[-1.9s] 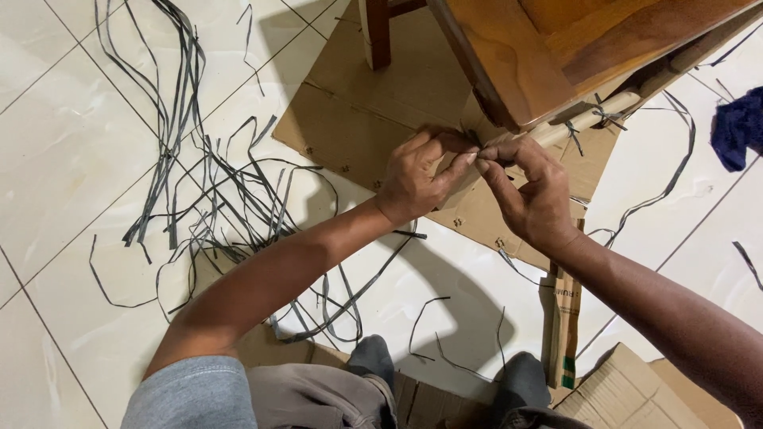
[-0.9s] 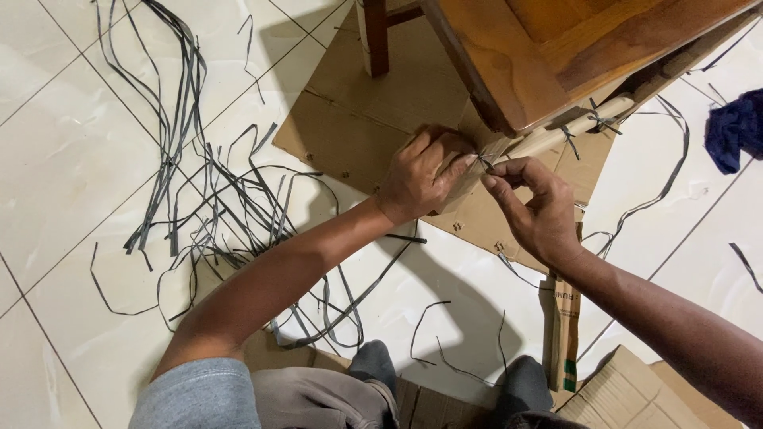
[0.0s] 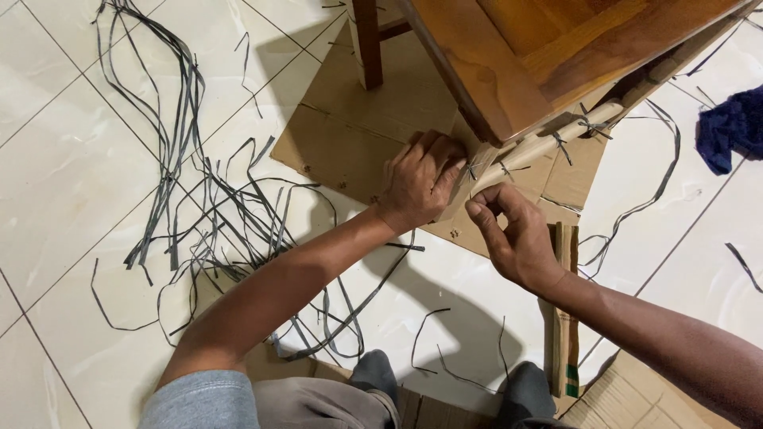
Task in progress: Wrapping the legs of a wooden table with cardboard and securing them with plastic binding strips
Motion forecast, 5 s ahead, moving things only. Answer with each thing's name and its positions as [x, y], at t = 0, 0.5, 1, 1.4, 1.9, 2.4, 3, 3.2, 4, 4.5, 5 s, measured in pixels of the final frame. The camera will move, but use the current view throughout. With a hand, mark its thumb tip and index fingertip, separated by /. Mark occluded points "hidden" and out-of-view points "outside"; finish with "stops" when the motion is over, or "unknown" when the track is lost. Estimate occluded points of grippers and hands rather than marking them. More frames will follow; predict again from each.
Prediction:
short dark plastic binding strip: hidden hidden hidden hidden hidden hidden [182, 245] [226, 211] [479, 208] [484, 218] [488, 165]
left hand: [464, 162]/[456, 150] [463, 159]/[458, 153] [441, 170]/[437, 166] [362, 201]/[359, 196] [313, 272]/[316, 271] [195, 290]/[188, 283] [201, 244]/[191, 242] [238, 213]/[228, 200] [478, 221]/[473, 213] [457, 205]/[456, 204] [440, 157]/[448, 138]
right hand: [471, 205]/[475, 213] [483, 201]/[488, 204] [455, 269]/[460, 271] [444, 303]/[446, 301] [405, 341]/[408, 339] [404, 348]/[410, 349] [399, 317]/[402, 319] [384, 277]/[384, 282] [484, 231]/[476, 201] [510, 235]/[510, 241] [526, 172]/[529, 176]

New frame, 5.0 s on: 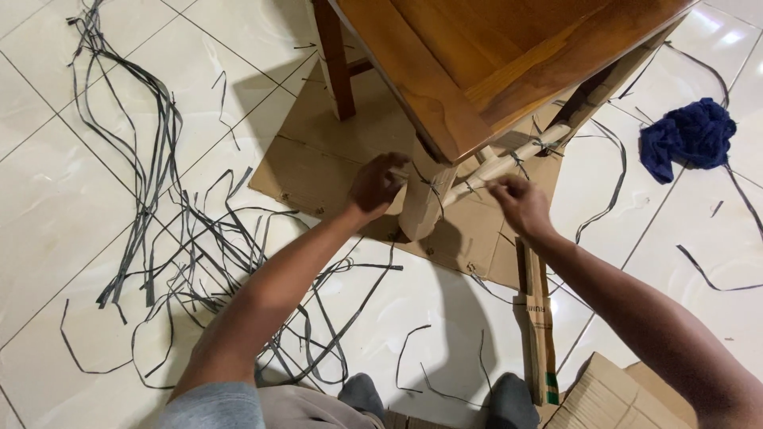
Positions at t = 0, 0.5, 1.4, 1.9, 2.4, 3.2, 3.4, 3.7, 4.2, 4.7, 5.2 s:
short dark plastic binding strip: [448, 182] [456, 176] [424, 232] [429, 232] [424, 237] [427, 227] [426, 224] [425, 227] [424, 222] stops
left hand: [403, 177]/[409, 159] [411, 177]/[412, 171] [423, 228]/[422, 228] [435, 225]/[432, 226] [425, 235]/[423, 234] [415, 237]/[421, 234] [418, 234]/[419, 229] [420, 233]/[422, 230] [416, 222]/[417, 219] stops
right hand: [484, 188]/[487, 191] [450, 181]/[457, 188] [440, 253]/[440, 247] [438, 252]/[436, 250] [433, 254]/[434, 253] [432, 224]/[432, 230] [433, 231]/[434, 232] [435, 235]/[430, 230] [432, 235]/[429, 229] [430, 227]/[433, 228] [431, 225]/[433, 222]

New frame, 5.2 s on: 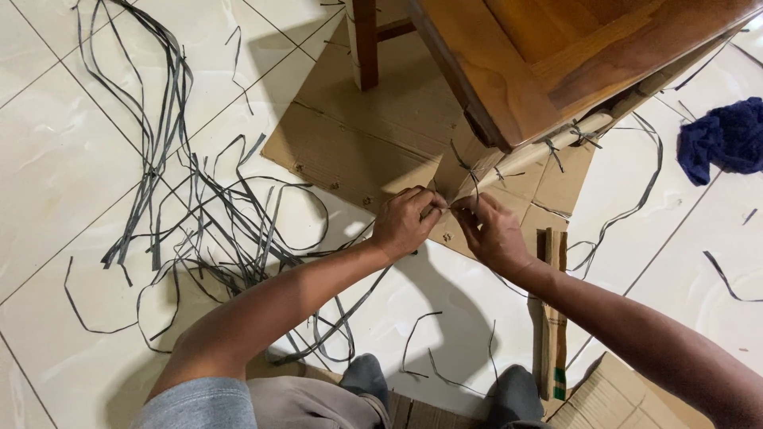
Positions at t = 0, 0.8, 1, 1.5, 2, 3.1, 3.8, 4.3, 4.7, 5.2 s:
left hand: [437, 209]/[440, 208] [439, 211]/[438, 209] [433, 200]/[427, 204] [439, 197]/[426, 206] [433, 195]/[430, 201] [428, 213]/[435, 212] [421, 211]/[423, 210] [424, 211]/[432, 210] [437, 221]/[439, 222] [440, 218]/[443, 221]
right hand: [456, 214]/[458, 211] [454, 216]/[456, 212] [459, 214]/[464, 210] [470, 210]/[475, 208] [465, 224]/[468, 220] [466, 218]/[466, 214] [468, 217]/[467, 214] [465, 210]/[467, 203] [461, 208]/[464, 214] [457, 213]/[453, 209]

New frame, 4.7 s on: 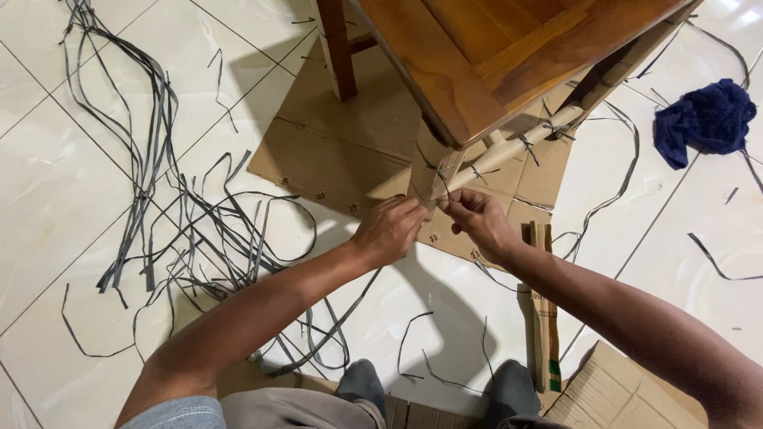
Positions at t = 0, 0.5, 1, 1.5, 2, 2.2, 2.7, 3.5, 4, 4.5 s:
left hand: [420, 220]/[423, 221] [423, 217]/[425, 220] [421, 210]/[429, 202] [424, 206]/[429, 203] [426, 204]/[434, 202] [431, 204]/[431, 207] [428, 204]/[424, 205] [423, 207]/[422, 204] stops

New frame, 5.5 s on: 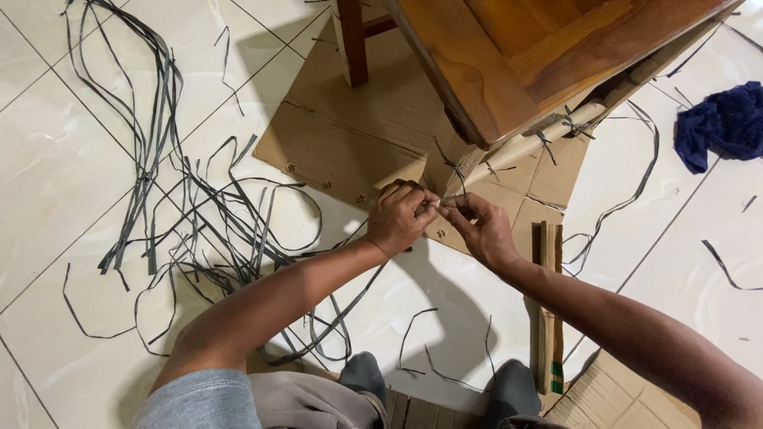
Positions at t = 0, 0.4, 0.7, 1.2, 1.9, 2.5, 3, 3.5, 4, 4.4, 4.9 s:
left hand: [435, 202]/[429, 201] [437, 199]/[425, 199] [438, 202]/[426, 199] [437, 203]/[428, 199] [437, 214]/[433, 219] [438, 211]/[440, 218] [432, 213]/[426, 215] [392, 215]/[392, 216] [303, 226]/[306, 222] [275, 288]/[276, 283] [220, 270]/[214, 263]
right hand: [442, 213]/[444, 208] [448, 222]/[451, 223] [448, 224]/[451, 226] [445, 226]/[447, 230] [445, 230]/[446, 235] [437, 236]/[438, 240] [423, 259]/[425, 261] [425, 312]/[428, 312] [431, 306]/[434, 305] [401, 311]/[406, 312] [383, 321]/[386, 321]

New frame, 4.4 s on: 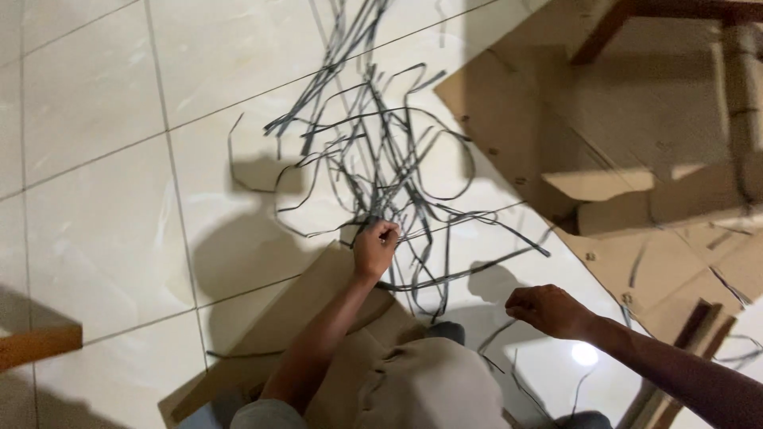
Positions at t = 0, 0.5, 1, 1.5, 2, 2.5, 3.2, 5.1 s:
short dark plastic binding strip: hidden hidden hidden [329, 182] [335, 181] [320, 166] [527, 239] [570, 203]
left hand: [395, 234]/[397, 230] [354, 198]/[350, 190] [354, 193]/[348, 196] [335, 192]/[335, 189] [341, 188]/[340, 188] [315, 173]/[316, 168] [519, 223]/[514, 219] [590, 212]/[585, 200]
right hand: [510, 309]/[512, 313] [486, 310]/[488, 312] [487, 316]/[488, 318] [489, 320]/[491, 321] [490, 324]/[491, 324] [482, 303]/[483, 304] [534, 250]/[532, 260] [589, 240]/[597, 219]

